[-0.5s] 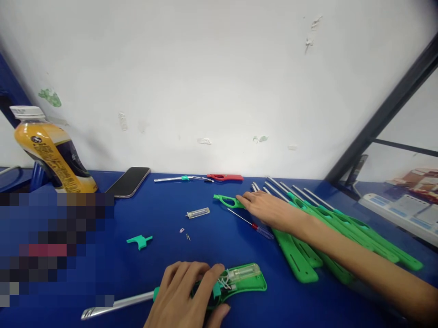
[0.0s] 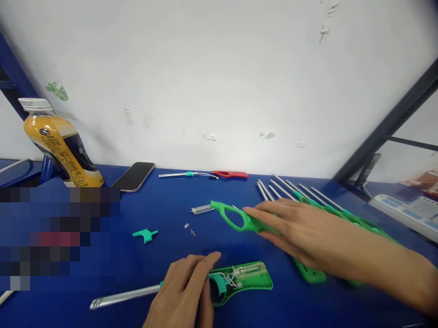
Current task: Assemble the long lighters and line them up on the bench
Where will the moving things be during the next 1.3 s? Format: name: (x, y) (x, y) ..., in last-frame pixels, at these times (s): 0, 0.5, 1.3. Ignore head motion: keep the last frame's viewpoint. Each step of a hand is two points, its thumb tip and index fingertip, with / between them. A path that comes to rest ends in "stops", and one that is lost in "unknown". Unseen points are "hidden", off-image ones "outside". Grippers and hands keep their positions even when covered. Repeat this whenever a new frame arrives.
green lighter cover shell: (246, 220) (236, 284) (227, 284)
right hand: (261, 232)/(243, 216) (253, 284)/(240, 276) (253, 291)/(230, 275)

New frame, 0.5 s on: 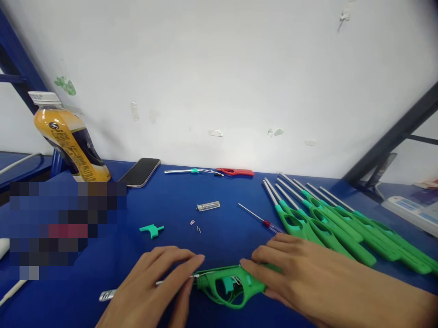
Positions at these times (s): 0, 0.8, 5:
green long lighter body with metal nozzle: (209, 284) (201, 283) (202, 290)
green lighter cover shell: (243, 282) (234, 282) (231, 287)
left hand: (180, 276)/(200, 259) (178, 277)/(201, 271) (219, 298)/(232, 276)
right hand: (261, 283)/(247, 275) (259, 290)/(237, 273) (267, 264)/(254, 251)

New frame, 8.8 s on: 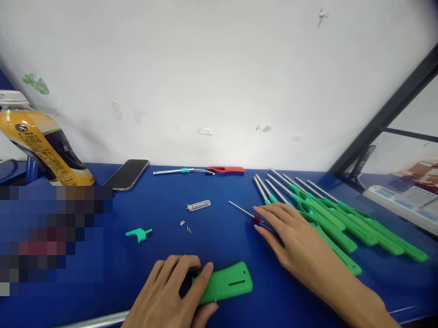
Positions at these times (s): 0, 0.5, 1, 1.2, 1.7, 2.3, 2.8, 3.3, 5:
small screwdriver with red and clear handle: (255, 218) (235, 205) (205, 222) (204, 221) (254, 258) (262, 290) (290, 309) (277, 236) (251, 243)
tiny silver screw: (190, 230) (190, 230) (189, 231) (189, 231) (239, 254) (243, 272) stops
right hand: (259, 228)/(252, 211) (252, 221)/(232, 218) (189, 235)/(190, 230) (188, 231)/(192, 232) (239, 243)/(242, 251) (253, 267)/(247, 276) (269, 279)/(248, 266) (277, 238)/(289, 254) (249, 245)/(248, 217)

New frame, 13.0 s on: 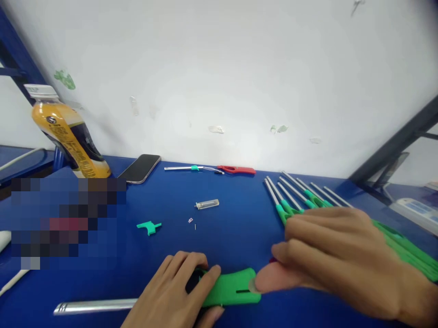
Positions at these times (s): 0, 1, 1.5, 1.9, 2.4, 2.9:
green long lighter body with metal nozzle: (200, 292) hidden hidden hidden (353, 212) (353, 212)
green lighter cover shell: (225, 289) hidden hidden hidden (278, 232) hidden
small screwdriver with red and clear handle: (274, 261) (289, 226) (298, 208) (340, 175) (312, 166) (249, 209)

